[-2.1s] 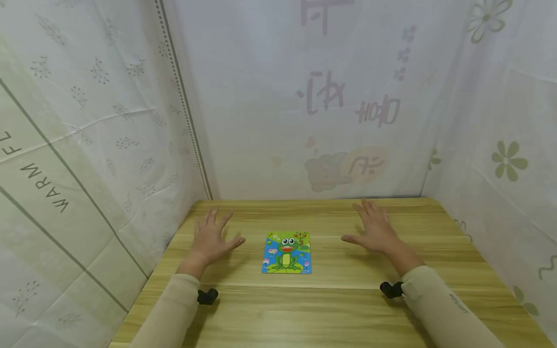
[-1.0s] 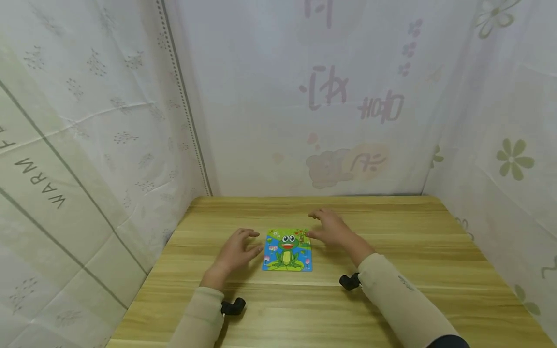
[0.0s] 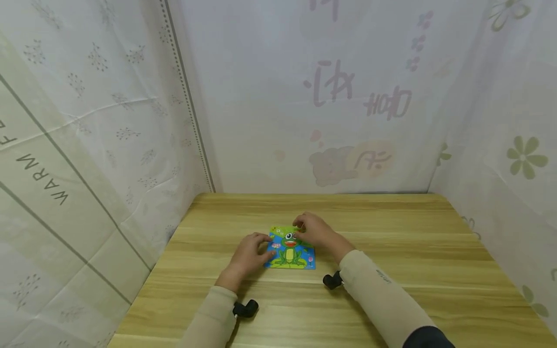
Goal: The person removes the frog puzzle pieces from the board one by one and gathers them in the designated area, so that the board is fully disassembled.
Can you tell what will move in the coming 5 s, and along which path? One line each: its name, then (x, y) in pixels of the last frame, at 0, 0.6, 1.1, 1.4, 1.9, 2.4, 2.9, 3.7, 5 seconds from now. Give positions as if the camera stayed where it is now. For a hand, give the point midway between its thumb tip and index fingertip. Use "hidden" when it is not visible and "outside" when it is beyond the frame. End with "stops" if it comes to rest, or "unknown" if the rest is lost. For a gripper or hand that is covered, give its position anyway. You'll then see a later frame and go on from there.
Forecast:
green and blue corner puzzle piece: (278, 233) (278, 233) (278, 233) (278, 233) (278, 233) (278, 233) (278, 234) (278, 233) (296, 230)
right hand: (287, 233) (280, 237) (278, 236) (278, 236) (278, 237) (277, 237) (277, 235) (277, 232) (296, 228)

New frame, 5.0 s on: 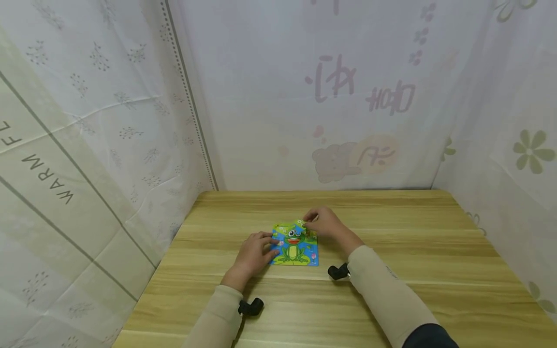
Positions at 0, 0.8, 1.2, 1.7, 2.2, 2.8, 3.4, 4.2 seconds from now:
green and blue corner puzzle piece: (298, 227) (322, 228) (329, 230) stops
right hand: (298, 225) (322, 225) (329, 227) (330, 227) (330, 228) (330, 229) (329, 226) (311, 223)

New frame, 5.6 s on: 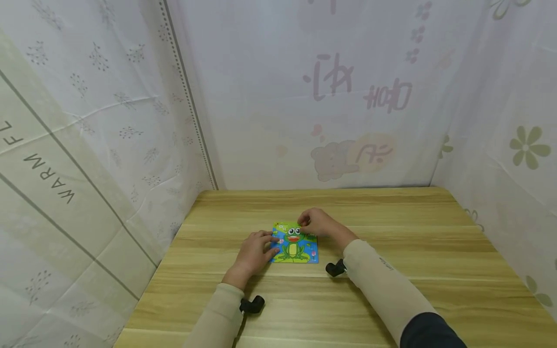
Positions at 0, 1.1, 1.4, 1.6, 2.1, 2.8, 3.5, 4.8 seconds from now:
left hand: (273, 247) (274, 247) (274, 247) (274, 246) (274, 246) (274, 247) (274, 246) (288, 246)

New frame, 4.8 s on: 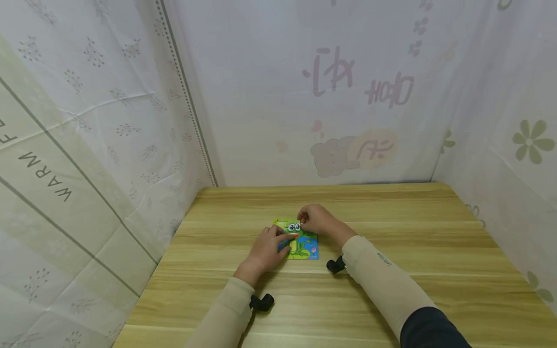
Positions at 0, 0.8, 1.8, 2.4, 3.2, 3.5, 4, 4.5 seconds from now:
frog eyes puzzle piece: (294, 226) (301, 224) (323, 222) (339, 221) (350, 225) stops
right hand: (294, 224) (301, 222) (324, 222) (341, 221) (353, 224) (353, 224) (353, 223) (349, 219)

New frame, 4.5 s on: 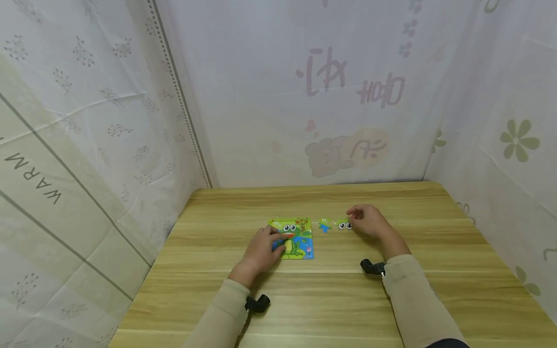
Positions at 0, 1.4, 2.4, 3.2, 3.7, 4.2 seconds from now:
left hand: (281, 243) (295, 247) stops
right hand: (344, 218) (303, 220) (300, 227) stops

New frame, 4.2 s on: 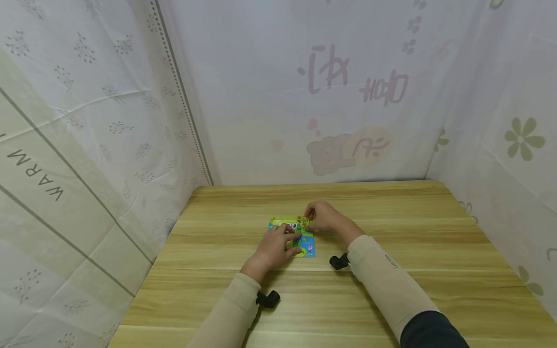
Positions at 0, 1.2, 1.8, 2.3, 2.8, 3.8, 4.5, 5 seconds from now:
green corner puzzle piece with cattails: (303, 222) (304, 223) (310, 224) (325, 224) (338, 222) (361, 222) stops
right hand: (300, 225) (302, 226) (308, 226) (321, 225) (336, 222) (362, 225) stops

